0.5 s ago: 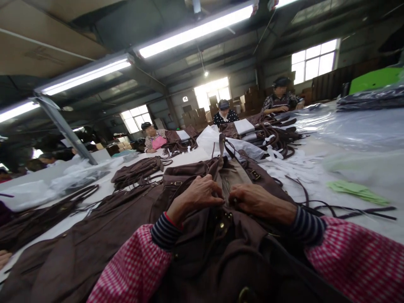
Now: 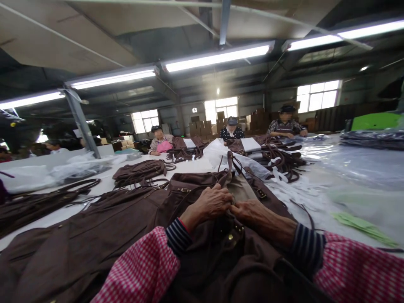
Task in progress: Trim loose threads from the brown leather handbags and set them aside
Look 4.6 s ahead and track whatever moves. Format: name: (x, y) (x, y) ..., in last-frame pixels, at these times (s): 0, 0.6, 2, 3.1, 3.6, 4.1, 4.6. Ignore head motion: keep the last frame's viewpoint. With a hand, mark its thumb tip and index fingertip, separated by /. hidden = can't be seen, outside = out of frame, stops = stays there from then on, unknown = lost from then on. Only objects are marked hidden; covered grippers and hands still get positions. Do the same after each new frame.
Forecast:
brown leather handbag: (224, 244) (229, 240) (227, 234) (234, 236) (231, 236) (229, 221) (226, 205)
left hand: (228, 206)/(228, 208) (232, 196)/(233, 193) (234, 194)/(231, 194) (231, 193)/(230, 195) (231, 194)/(230, 197) (230, 194)/(229, 199) (226, 195)/(224, 196)
right hand: (239, 214)/(233, 216) (235, 193)/(234, 197) (322, 213)/(319, 214) (303, 186)/(304, 184) (281, 201)/(281, 203) (277, 170)/(278, 169) (233, 165)/(233, 164)

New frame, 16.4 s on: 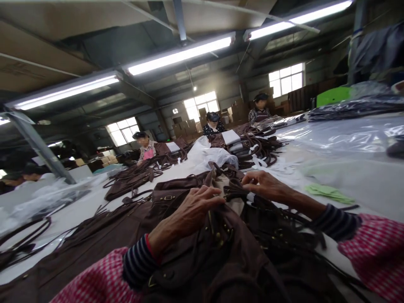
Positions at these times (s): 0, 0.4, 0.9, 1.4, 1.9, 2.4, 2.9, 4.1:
brown leather handbag: (218, 244) (216, 241) (215, 240) (216, 239) (222, 221) (225, 208) (225, 210) (230, 235)
bundled brown strap with white wrap: (249, 198) (251, 198) (220, 176) hidden hidden hidden hidden hidden
left hand: (205, 207)/(227, 204) (203, 207)/(212, 211) (206, 191)/(210, 196) (207, 188)/(211, 192) (220, 162)/(215, 169) (208, 157)/(209, 167) unknown
right hand: (245, 188)/(245, 188) (256, 201)/(249, 193) (227, 182)/(222, 179) (213, 203)/(220, 204) (230, 170)/(227, 169) (218, 167)/(216, 163) (212, 165)/(211, 166) (253, 208)/(255, 210)

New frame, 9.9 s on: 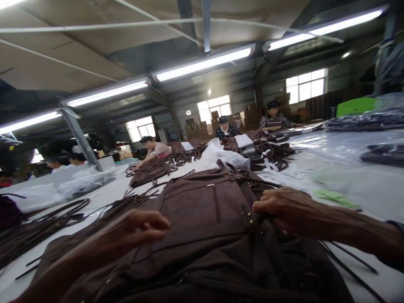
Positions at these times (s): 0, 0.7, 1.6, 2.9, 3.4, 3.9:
brown leather handbag: (205, 227) (216, 227) (214, 214) (217, 221) (206, 230) (209, 229)
left hand: (168, 240)/(169, 236) (200, 179)/(196, 176) (224, 170)/(221, 167) (239, 174)/(236, 168) (239, 292)/(254, 285) (225, 290)/(245, 271)
right hand: (275, 218)/(267, 225) (225, 157)/(212, 141) (228, 201)/(225, 199) (245, 217)/(252, 221) (240, 208)/(243, 206) (270, 255)/(258, 241)

